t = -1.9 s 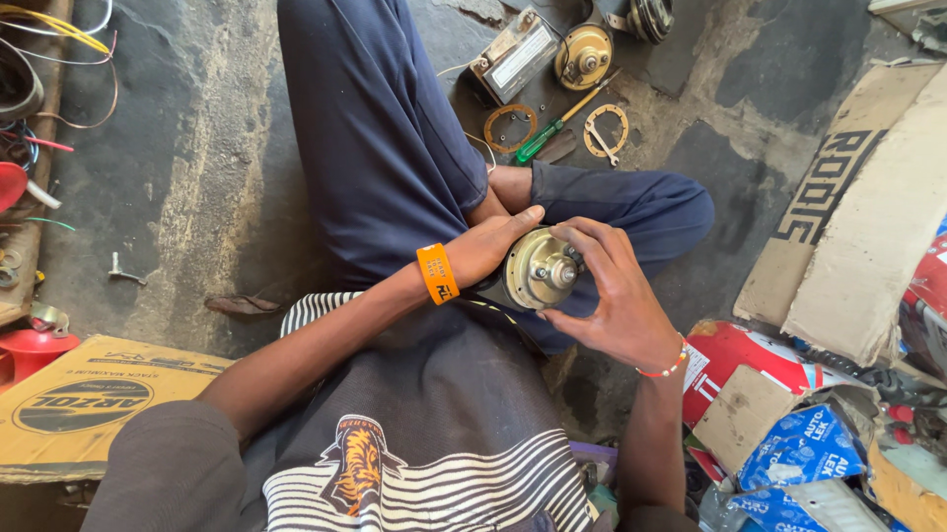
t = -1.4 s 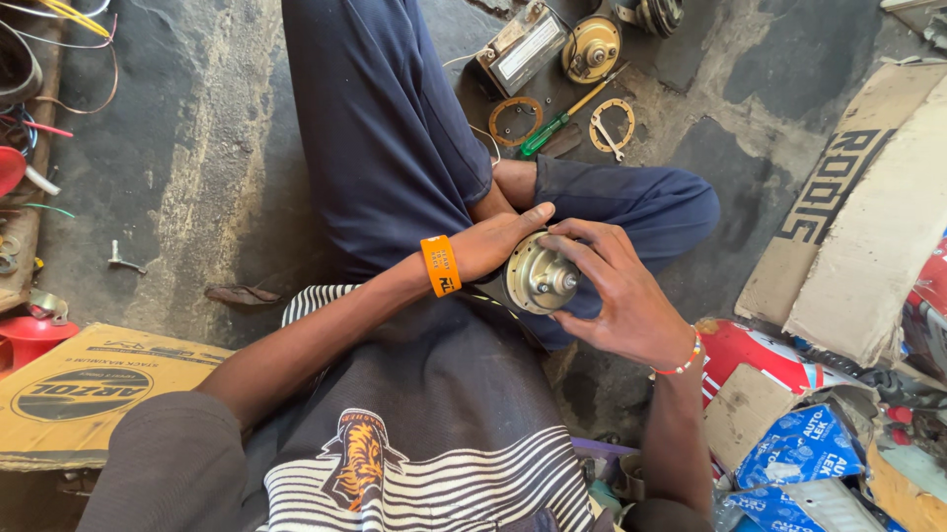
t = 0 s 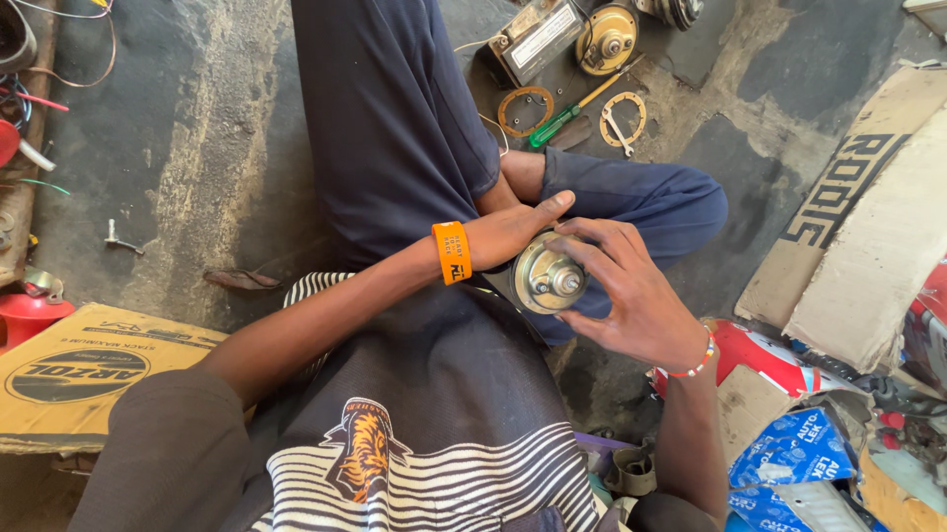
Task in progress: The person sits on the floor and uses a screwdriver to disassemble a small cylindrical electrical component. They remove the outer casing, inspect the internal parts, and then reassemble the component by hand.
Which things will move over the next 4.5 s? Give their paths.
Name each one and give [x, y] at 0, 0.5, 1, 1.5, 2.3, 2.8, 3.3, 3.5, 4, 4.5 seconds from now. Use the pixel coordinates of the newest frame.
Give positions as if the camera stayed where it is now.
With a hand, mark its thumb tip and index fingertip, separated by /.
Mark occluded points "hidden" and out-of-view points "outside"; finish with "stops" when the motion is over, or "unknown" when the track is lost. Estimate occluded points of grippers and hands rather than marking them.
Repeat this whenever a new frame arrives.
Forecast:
round brass horn with black housing: [549, 275] [545, 267] [538, 276] [537, 268] [556, 186] [532, 167] [533, 160] [520, 147] [561, 138] [565, 134]
left hand: [561, 199]/[567, 251] [557, 211]/[574, 251] [551, 228]/[562, 257] [548, 219]/[559, 250] [528, 138]/[558, 176] [491, 132]/[525, 135] [487, 131]/[520, 130] [473, 121]/[511, 117] [520, 137]/[543, 121] [524, 138]/[546, 123]
right hand: [565, 319]/[552, 243] [586, 297]/[606, 228] [582, 271]/[575, 259] [582, 264]/[574, 249] [605, 191]/[574, 173] [561, 199]/[540, 182] [534, 210]/[533, 195] [568, 204]/[562, 196] [547, 207]/[546, 199] [547, 191]/[548, 182]

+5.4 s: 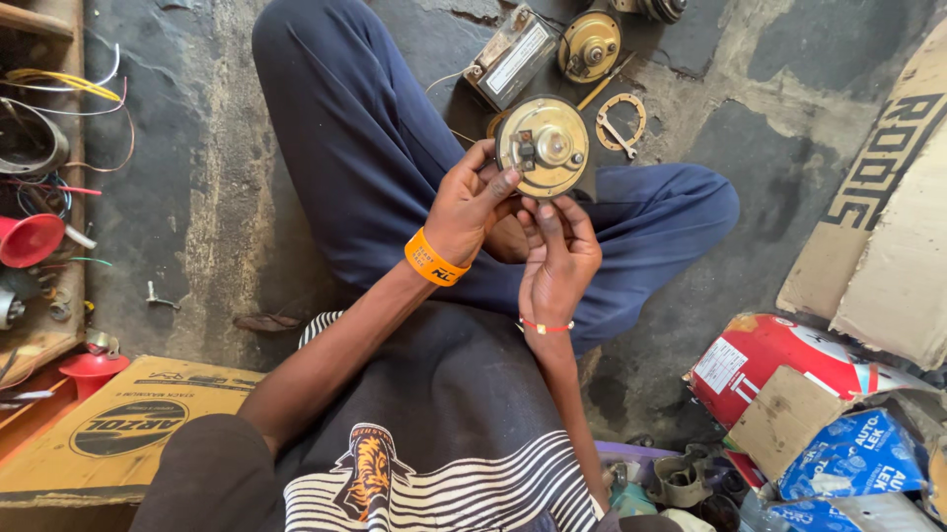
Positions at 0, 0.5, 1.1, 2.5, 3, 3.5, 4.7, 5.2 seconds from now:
round brass horn with black housing: [542, 148] [544, 157] [534, 156] [428, 82] [503, 124] [518, 123] stops
left hand: [510, 169]/[518, 147] [522, 197]/[521, 161] [531, 204]/[520, 151] [429, 132]/[413, 72] [511, 160]/[488, 116] [524, 158]/[498, 122] stops
right hand: [547, 209]/[553, 199] [561, 210]/[564, 202] [556, 208]/[548, 201] [555, 123]/[559, 113] [571, 110]/[576, 109] [530, 160]/[532, 155] stops

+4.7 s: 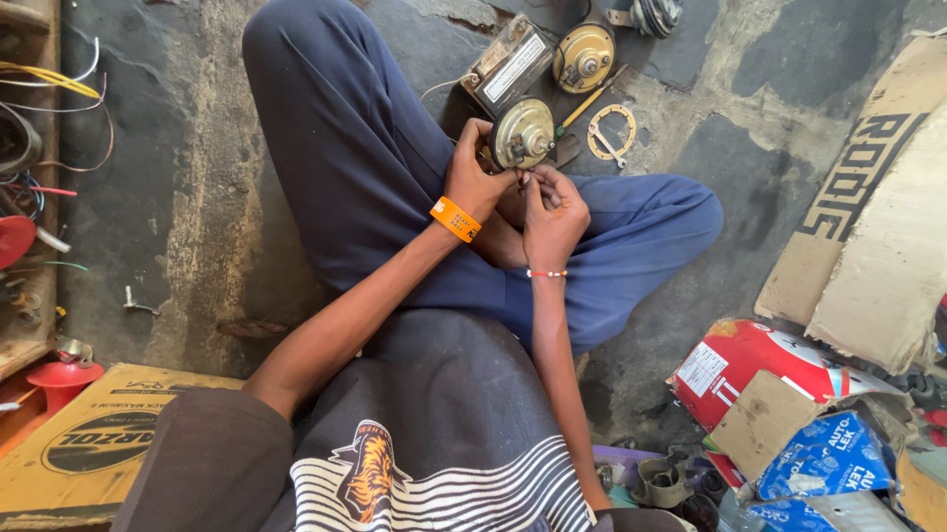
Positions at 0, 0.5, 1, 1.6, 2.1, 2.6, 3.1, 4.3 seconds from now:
round brass horn with black housing: [522, 134] [522, 133] [522, 129] [517, 126] [515, 130] [516, 124] [562, 83] [586, 48]
left hand: [524, 170]/[501, 139] [528, 171]/[503, 136] [526, 167]/[501, 133] [520, 165]/[497, 131] [520, 162]/[497, 130] [522, 157]/[499, 125] [559, 126]/[538, 84] [574, 91]/[559, 59]
right hand: [529, 174]/[535, 167] [532, 175]/[536, 167] [530, 177]/[538, 163] [529, 193]/[538, 169] [526, 197]/[536, 163] [523, 194]/[530, 165] [566, 138]/[570, 146] [639, 187]/[659, 173]

